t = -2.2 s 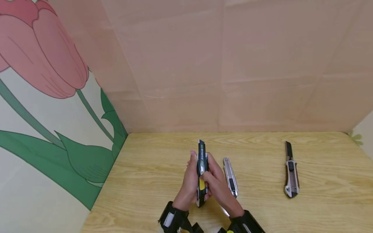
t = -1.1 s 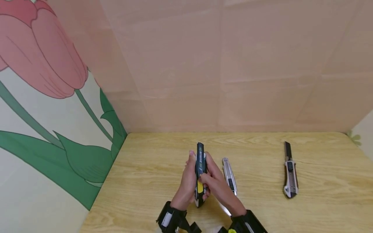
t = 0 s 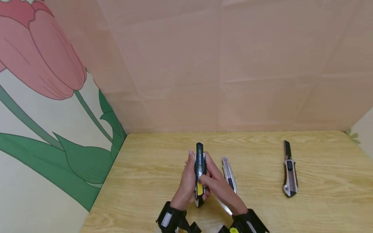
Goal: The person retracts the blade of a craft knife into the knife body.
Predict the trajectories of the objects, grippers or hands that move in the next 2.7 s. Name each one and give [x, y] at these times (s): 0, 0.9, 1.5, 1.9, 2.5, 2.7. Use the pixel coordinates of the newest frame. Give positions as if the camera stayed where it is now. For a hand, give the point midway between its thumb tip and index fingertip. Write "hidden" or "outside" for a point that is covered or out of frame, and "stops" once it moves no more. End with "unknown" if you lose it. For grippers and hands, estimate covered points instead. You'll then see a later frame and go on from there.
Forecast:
black and yellow craft knife: [200, 172] [200, 171] [200, 170] [198, 171] [187, 170] [187, 172]
left hand: [210, 158] [209, 161] [209, 156] [214, 158] [203, 162] [201, 165]
right hand: [207, 167] [205, 167] [206, 165] [210, 159] [231, 155] [237, 154]

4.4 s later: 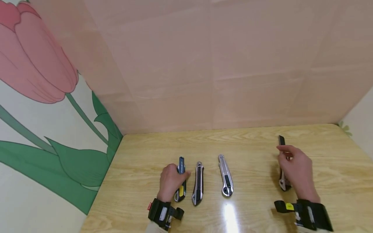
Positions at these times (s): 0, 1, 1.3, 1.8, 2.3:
silver craft knife with black blade: [284, 170] [285, 170] [285, 169] [278, 167] [263, 162]

